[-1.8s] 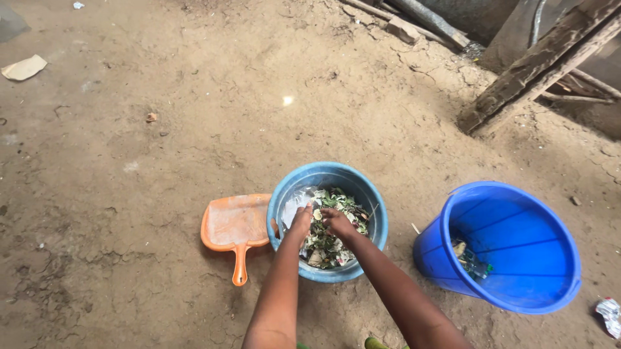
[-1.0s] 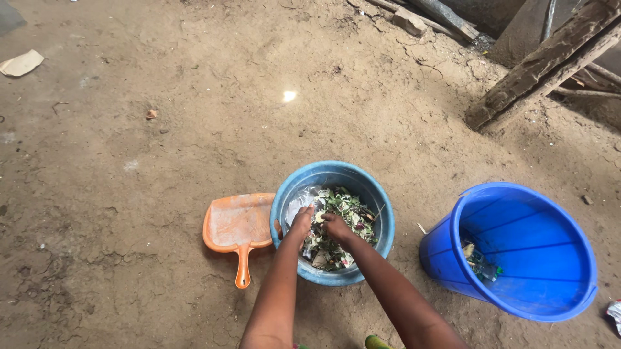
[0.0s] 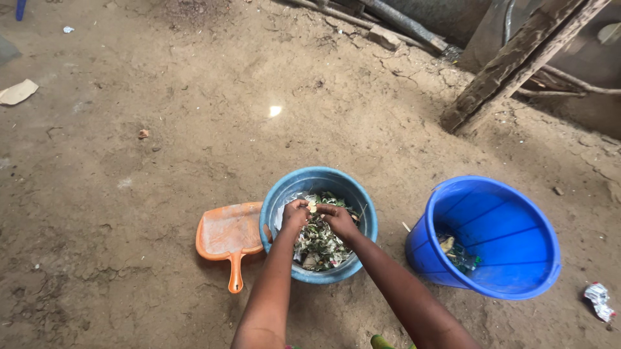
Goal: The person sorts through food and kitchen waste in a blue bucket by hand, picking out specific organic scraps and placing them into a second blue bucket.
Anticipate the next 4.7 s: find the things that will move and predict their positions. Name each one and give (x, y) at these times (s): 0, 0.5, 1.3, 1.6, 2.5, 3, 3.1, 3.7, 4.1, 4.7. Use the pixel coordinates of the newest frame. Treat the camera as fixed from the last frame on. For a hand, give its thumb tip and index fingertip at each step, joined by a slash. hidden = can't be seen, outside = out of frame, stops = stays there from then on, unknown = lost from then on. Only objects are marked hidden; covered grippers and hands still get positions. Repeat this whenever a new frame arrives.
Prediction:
pale yellow vegetable scrap: (311, 207) (332, 203) (404, 196) (434, 198) (437, 224) hidden hidden hidden hidden hidden
left hand: (309, 207)/(310, 204) (330, 199)/(333, 199) (406, 197)/(403, 194) (431, 193)/(435, 197) (441, 201)/(438, 211) (444, 206)/(441, 215) (445, 205)/(441, 214) (429, 176)/(426, 176) (353, 182)/(352, 185) (330, 201)/(329, 203)
right hand: (323, 219)/(316, 207) (343, 204)/(343, 200) (414, 197)/(411, 193) (445, 202)/(442, 196) (444, 223)/(438, 216) (443, 222)/(434, 218) (444, 222)/(434, 219) (456, 208)/(450, 199) (398, 198)/(392, 189) (352, 218)/(345, 211)

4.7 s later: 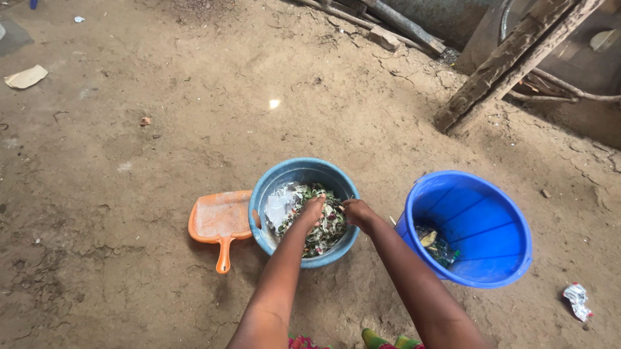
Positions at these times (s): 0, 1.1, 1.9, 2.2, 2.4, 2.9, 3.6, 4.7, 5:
thin plant stalk: hidden hidden hidden hidden hidden hidden (334, 197) (363, 175) (380, 182)
left hand: (324, 194)/(324, 197) (323, 208)/(324, 207) (323, 209)/(325, 204) (327, 212)/(325, 206) (325, 212)/(326, 210) (322, 198)/(323, 199) (323, 189)/(324, 186) (339, 164)/(344, 157) (367, 171)/(367, 168)
right hand: (345, 212)/(339, 205) (328, 219)/(322, 214) (329, 215)/(320, 209) (329, 208)/(326, 202) (329, 207)/(324, 203) (334, 225)/(325, 221) (337, 205)/(334, 206) (384, 199)/(381, 196) (404, 204)/(402, 200)

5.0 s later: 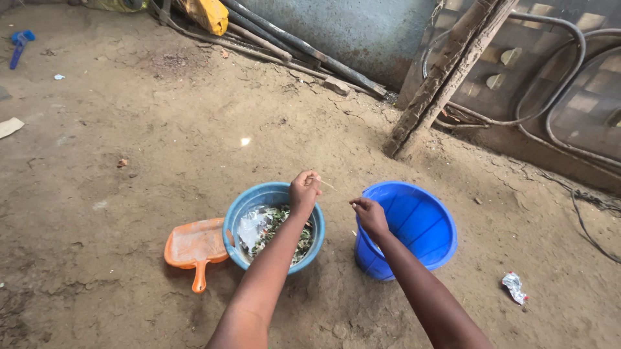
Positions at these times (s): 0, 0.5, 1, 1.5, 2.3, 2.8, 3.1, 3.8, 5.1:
thin plant stalk: (331, 187) (352, 188) (380, 213) (394, 224) hidden hidden hidden hidden hidden
left hand: (318, 177)/(318, 175) (341, 190)/(340, 188) (367, 203)/(369, 203) (385, 214)/(388, 214) (374, 212)/(370, 214) (385, 209)/(376, 212) (385, 209)/(378, 212) (376, 204)/(376, 209) (284, 211)/(286, 212)
right hand: (353, 205)/(352, 202) (375, 206)/(370, 205) (395, 224)/(392, 222) (400, 234)/(400, 228) (385, 231)/(384, 230) (384, 233)/(379, 231) (383, 240)/(375, 234) (383, 224)/(376, 215) (318, 217)/(312, 212)

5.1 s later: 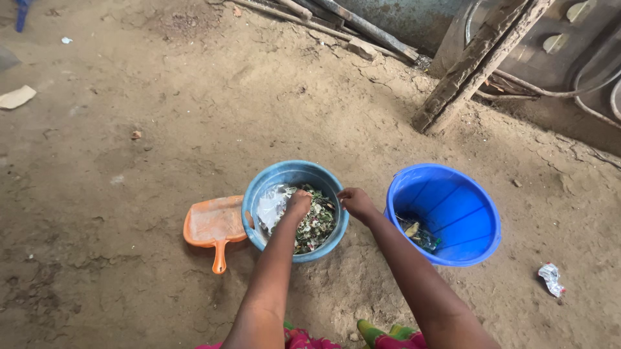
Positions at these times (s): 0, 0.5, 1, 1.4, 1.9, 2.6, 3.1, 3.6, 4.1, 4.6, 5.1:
small dark green leaf scrap: hidden hidden hidden hidden hidden (315, 201) (319, 196) (331, 189) (343, 185) (366, 188) (408, 195)
left hand: (309, 196)/(311, 196) (294, 207)/(295, 199) (297, 207)/(297, 199) (303, 206)/(302, 200) (313, 205)/(310, 200) (311, 203)/(313, 200) (312, 196)/(314, 194) (327, 188)/(327, 186) (337, 183)/(337, 182) (363, 187)/(364, 187) (402, 185)/(406, 188)
right hand: (345, 204)/(339, 198) (331, 208)/(326, 202) (325, 217)/(323, 212) (329, 218)/(323, 215) (328, 218)/(327, 220) (320, 207)/(318, 204) (327, 202)/(322, 197) (337, 189)/(331, 188) (344, 190)/(343, 183) (371, 187)/(367, 184) (415, 193)/(411, 190)

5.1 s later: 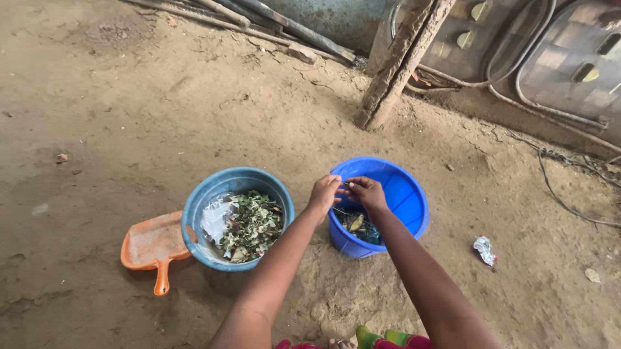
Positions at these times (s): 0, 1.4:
left hand: (338, 178)/(342, 180) (339, 195)/(339, 209)
right hand: (351, 184)/(347, 182) (344, 213)/(343, 213)

